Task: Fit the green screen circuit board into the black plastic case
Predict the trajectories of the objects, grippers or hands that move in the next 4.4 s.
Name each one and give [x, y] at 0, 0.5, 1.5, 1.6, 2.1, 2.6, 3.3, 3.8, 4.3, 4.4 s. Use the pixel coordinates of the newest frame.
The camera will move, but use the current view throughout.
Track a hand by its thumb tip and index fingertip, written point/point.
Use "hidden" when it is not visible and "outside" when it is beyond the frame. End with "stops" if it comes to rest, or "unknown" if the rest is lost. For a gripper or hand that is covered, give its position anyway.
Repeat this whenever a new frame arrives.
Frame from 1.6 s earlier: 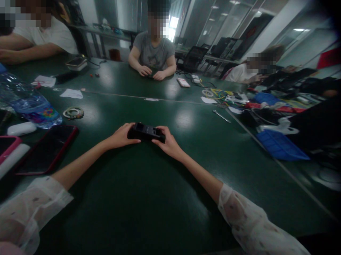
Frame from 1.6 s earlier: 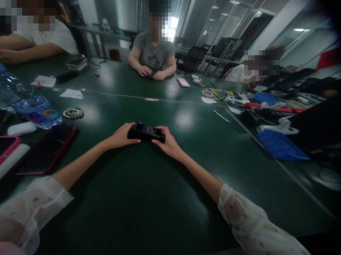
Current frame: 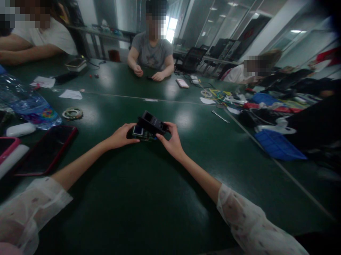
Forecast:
black plastic case cover: [153, 124] [166, 120] [169, 124] [169, 124] [169, 124] [161, 126] [148, 128] [144, 132] stops
right hand: [157, 134]/[164, 123] [167, 129]/[175, 122] [171, 130]/[180, 121] [171, 130]/[179, 121] [171, 130]/[177, 120] unknown

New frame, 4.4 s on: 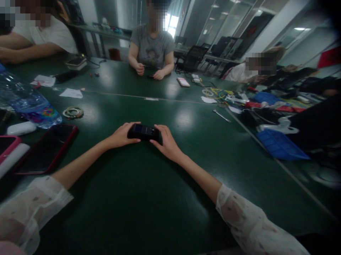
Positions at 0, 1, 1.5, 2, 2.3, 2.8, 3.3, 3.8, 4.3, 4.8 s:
black plastic case cover: [145, 132] [146, 132] [148, 131] [149, 129] [149, 129] [151, 126] [162, 120] [167, 122] [169, 125] [169, 125]

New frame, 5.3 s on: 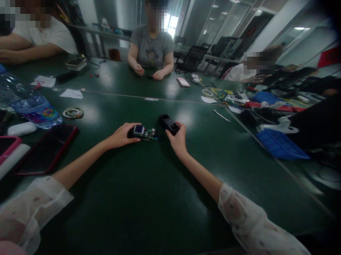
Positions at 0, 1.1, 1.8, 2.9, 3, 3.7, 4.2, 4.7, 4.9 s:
black plastic case cover: [169, 125] [154, 123] [146, 132] [145, 133] [145, 134] stops
right hand: [168, 130]/[175, 122] [160, 134]/[162, 122] [153, 139]/[154, 127] [151, 142]/[151, 128] [151, 142]/[151, 128] [151, 142]/[151, 128] [152, 143]/[153, 126] stops

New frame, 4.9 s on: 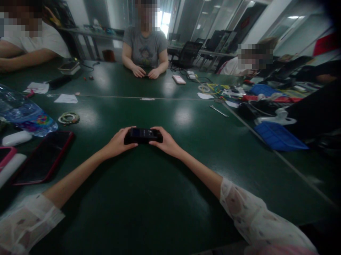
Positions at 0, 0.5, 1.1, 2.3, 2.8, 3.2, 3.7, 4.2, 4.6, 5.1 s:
black plastic case cover: [144, 135] [145, 133] [147, 131] hidden [165, 124] [165, 124] [165, 124] [165, 124] [165, 124] [164, 119]

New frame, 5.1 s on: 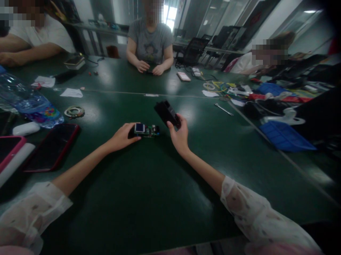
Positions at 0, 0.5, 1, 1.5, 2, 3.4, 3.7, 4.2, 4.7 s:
black plastic case cover: [168, 115] [150, 124] [148, 127] [147, 129] [146, 128] [143, 139] [136, 145] [137, 147] [138, 148]
left hand: [139, 138]/[140, 124] [139, 137]/[140, 125] [140, 139]/[135, 115] [140, 138]/[137, 118] [140, 137]/[138, 120] [138, 149]/[136, 133] [133, 158]/[130, 142] [132, 160]/[130, 141] [132, 161]/[130, 143]
right hand: [169, 123]/[176, 114] [156, 134]/[159, 118] [154, 135]/[156, 119] [154, 135]/[156, 120] [153, 138]/[153, 122] [148, 149]/[150, 133] [143, 159]/[145, 141] stops

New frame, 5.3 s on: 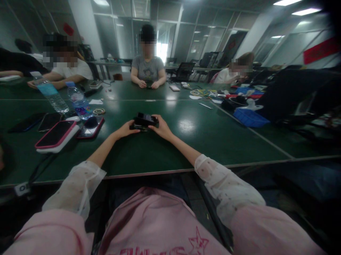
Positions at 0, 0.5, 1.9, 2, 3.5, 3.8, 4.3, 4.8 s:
black plastic case cover: [147, 120] [170, 111] [167, 115] [167, 115] [145, 120] [142, 125] stops
right hand: [149, 126]/[152, 116] [169, 116]/[175, 111] [168, 120]/[171, 115] [168, 120]/[171, 115] [151, 125]/[151, 118] [152, 123]/[152, 116] [151, 124]/[151, 119] [149, 130]/[150, 121]

